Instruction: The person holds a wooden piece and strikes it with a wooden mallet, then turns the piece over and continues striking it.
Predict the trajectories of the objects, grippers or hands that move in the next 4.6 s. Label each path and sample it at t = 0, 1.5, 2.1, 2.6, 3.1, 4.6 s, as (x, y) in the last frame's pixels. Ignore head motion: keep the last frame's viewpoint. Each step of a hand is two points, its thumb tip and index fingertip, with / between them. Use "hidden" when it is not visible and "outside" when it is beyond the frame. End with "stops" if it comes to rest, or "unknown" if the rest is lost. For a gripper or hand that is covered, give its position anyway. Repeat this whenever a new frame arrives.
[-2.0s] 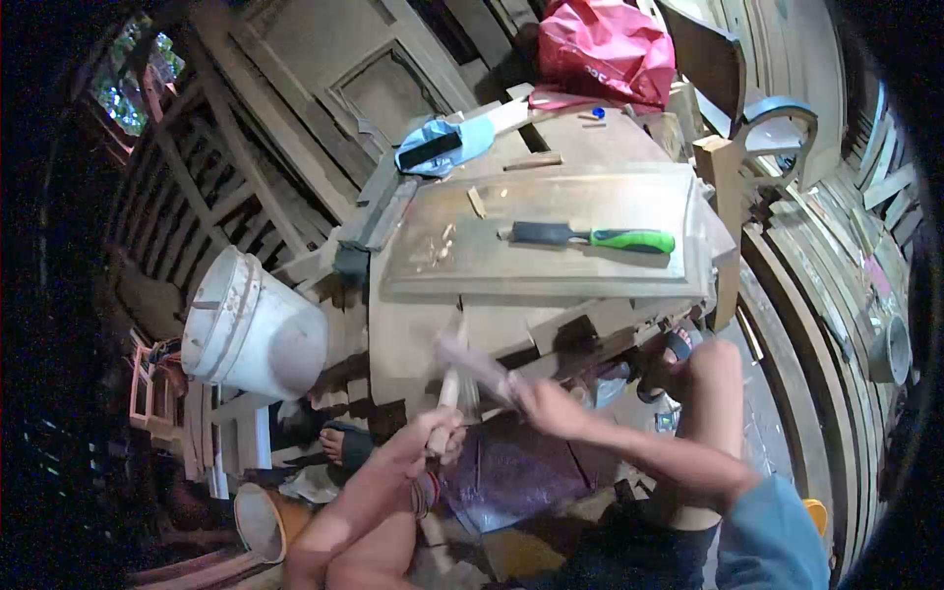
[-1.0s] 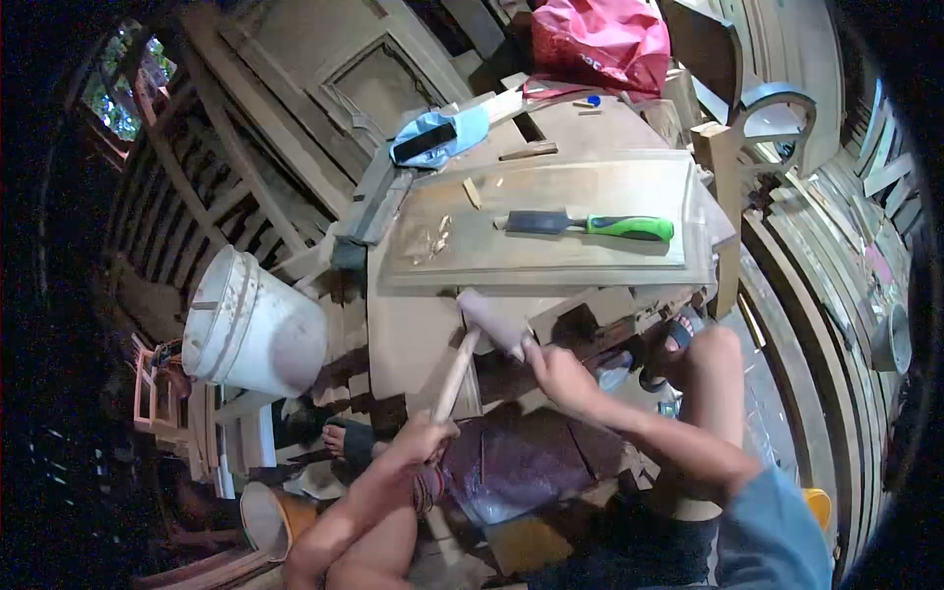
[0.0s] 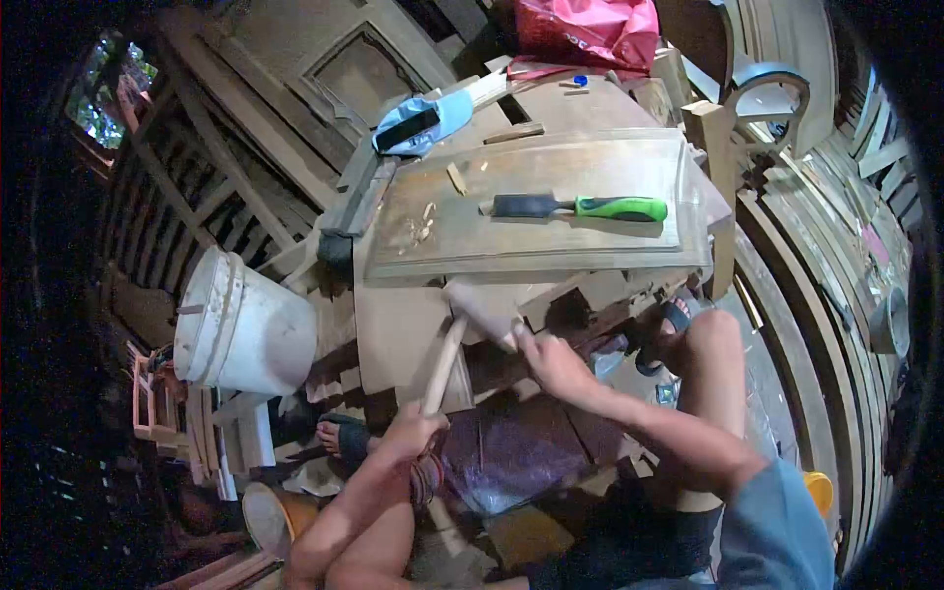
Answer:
flat wooden stick wrapped in sandpaper: (493, 320) (482, 366) (483, 333) (464, 381) (483, 332) (476, 345)
left hand: (447, 420)/(441, 424) (449, 420)/(433, 414) (440, 416)/(434, 402) (439, 407)/(443, 406) (439, 416)/(439, 411) (436, 414)/(420, 401)
right hand: (516, 339)/(529, 367) (503, 363)/(524, 385) (504, 355)/(523, 379) (495, 381)/(504, 396) (505, 355)/(512, 376) (502, 370)/(514, 381)

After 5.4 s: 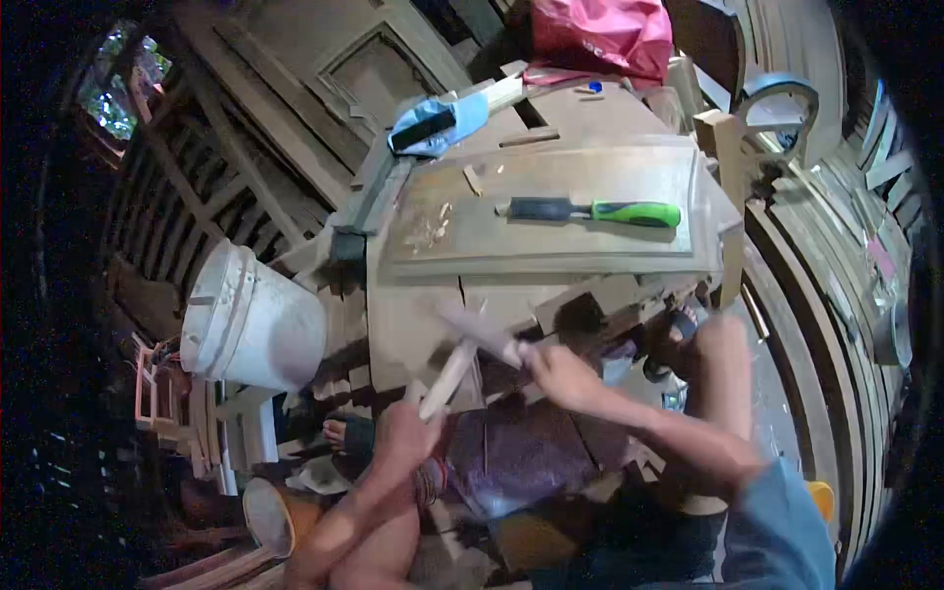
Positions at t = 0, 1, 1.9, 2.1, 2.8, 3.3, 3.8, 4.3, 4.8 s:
flat wooden stick wrapped in sandpaper: (494, 339) (497, 328) (492, 329) (472, 372) (485, 347) (488, 335) (484, 338) (462, 386) (463, 385)
right hand: (525, 353)/(532, 370) (521, 376)/(537, 337) (525, 390)/(525, 360) (520, 397)/(519, 371) (516, 398)/(519, 365) (515, 397)/(521, 365) (512, 389)/(517, 356) (511, 413)/(513, 378) (517, 413)/(513, 378)

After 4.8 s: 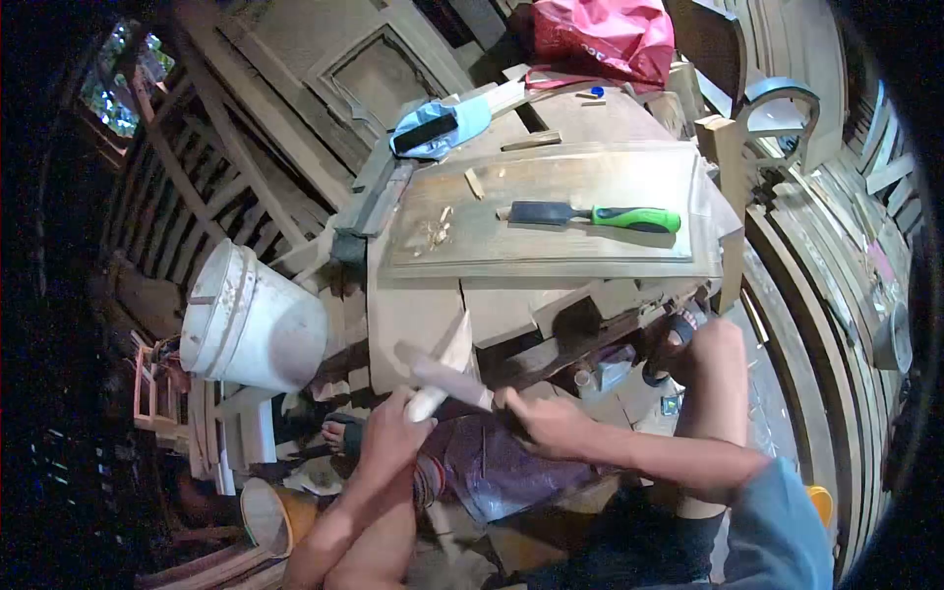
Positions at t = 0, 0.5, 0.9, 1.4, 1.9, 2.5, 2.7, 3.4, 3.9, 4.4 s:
flat wooden stick wrapped in sandpaper: (463, 388) (479, 363) (471, 378) (465, 387) (472, 380) (465, 392) (489, 352) (485, 346) (474, 373) (463, 396)
left hand: (434, 420)/(413, 401) (430, 420)/(412, 402) (427, 421)/(410, 403) (422, 420)/(408, 401) (422, 416)/(410, 398) (433, 420)/(414, 398) (436, 424)/(417, 405) (444, 421)/(430, 415) (445, 421)/(431, 417) (433, 428)/(414, 407)
right hand: (516, 416)/(513, 381) (521, 411)/(508, 368) (516, 405)/(513, 362) (524, 416)/(512, 378) (511, 420)/(508, 386) (519, 417)/(514, 379) (515, 404)/(519, 363) (521, 392)/(525, 360) (514, 405)/(519, 372) (516, 421)/(514, 385)

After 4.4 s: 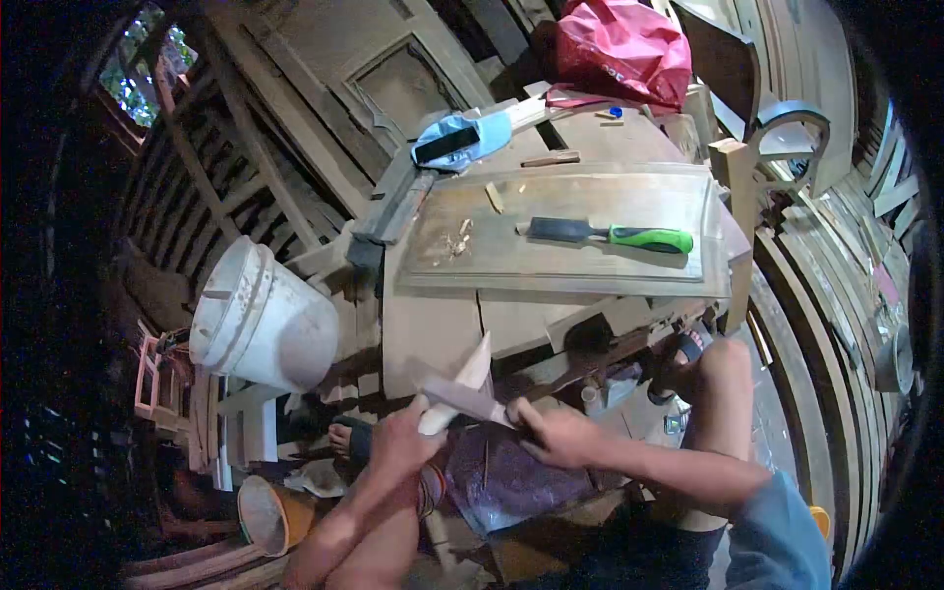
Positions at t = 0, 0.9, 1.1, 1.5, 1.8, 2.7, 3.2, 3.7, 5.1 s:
flat wooden stick wrapped in sandpaper: (476, 404) (484, 382) (484, 384) (483, 380) (486, 379) (487, 372) (473, 406) (494, 368) (499, 353)
right hand: (527, 431)/(527, 396) (524, 421)/(527, 385) (522, 431)/(525, 396) (524, 418)/(528, 378) (524, 418)/(526, 372) (525, 415)/(525, 374) (520, 437)/(517, 400) (525, 425)/(527, 385) (529, 413)/(530, 373)

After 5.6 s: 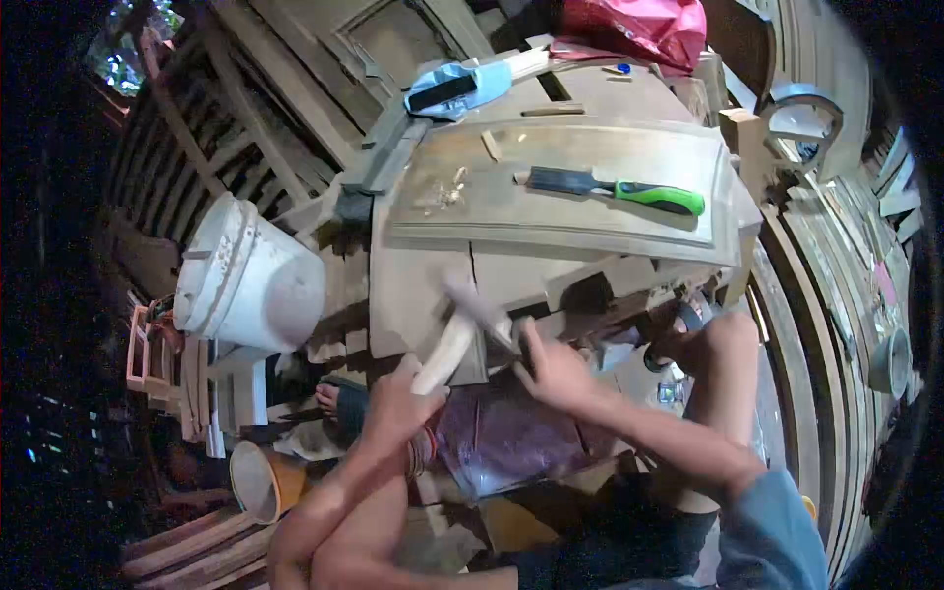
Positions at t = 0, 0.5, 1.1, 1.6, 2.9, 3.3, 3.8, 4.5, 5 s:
curved pointed pale wooden piece: (448, 350) (448, 342) (445, 343) (449, 339) (442, 336) (441, 336) (443, 348) (433, 358) (431, 365)
flat wooden stick wrapped in sandpaper: (488, 317) (463, 362) (473, 335) (457, 363) (493, 300) (485, 323) (490, 311) (457, 360) (478, 315)
left hand: (444, 391)/(422, 374) (441, 388)/(418, 370) (442, 391)/(418, 373) (432, 389)/(411, 367) (413, 381)/(419, 360) (423, 384)/(413, 366) (443, 396)/(416, 380) (438, 380)/(433, 384) (417, 364)/(455, 375)
right hand: (520, 371)/(524, 328) (516, 390)/(511, 345) (512, 380)/(514, 343) (504, 397)/(500, 355) (521, 364)/(525, 320) (514, 369)/(517, 332) (514, 368)/(520, 323) (502, 401)/(502, 355) (510, 375)/(515, 339)

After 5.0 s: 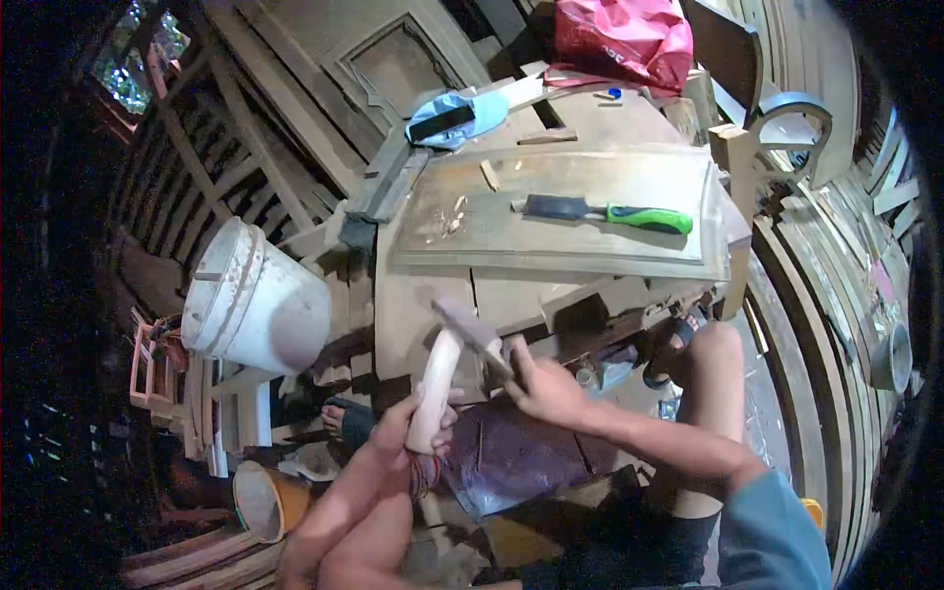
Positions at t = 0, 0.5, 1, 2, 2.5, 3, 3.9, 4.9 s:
curved pointed pale wooden piece: (435, 385) (433, 383) (437, 376) (445, 367) (447, 362) (445, 357) (443, 329) (507, 361)
flat wooden stick wrapped in sandpaper: (479, 338) (483, 336) (467, 376) (475, 358) (461, 371) (509, 306) (507, 314) (617, 230)
left hand: (422, 384)/(458, 395) (416, 383)/(457, 396) (419, 385)/(448, 401) (427, 410)/(415, 391) (426, 406)/(417, 391) (430, 406)/(414, 382) (458, 347)/(455, 335) (404, 394)/(461, 374)
right hand: (511, 394)/(514, 360) (508, 393)/(517, 355) (511, 410)/(516, 372) (515, 389)/(514, 354) (517, 406)/(516, 364) (533, 353)/(549, 309) (497, 390)/(498, 351) (576, 289)/(589, 270)

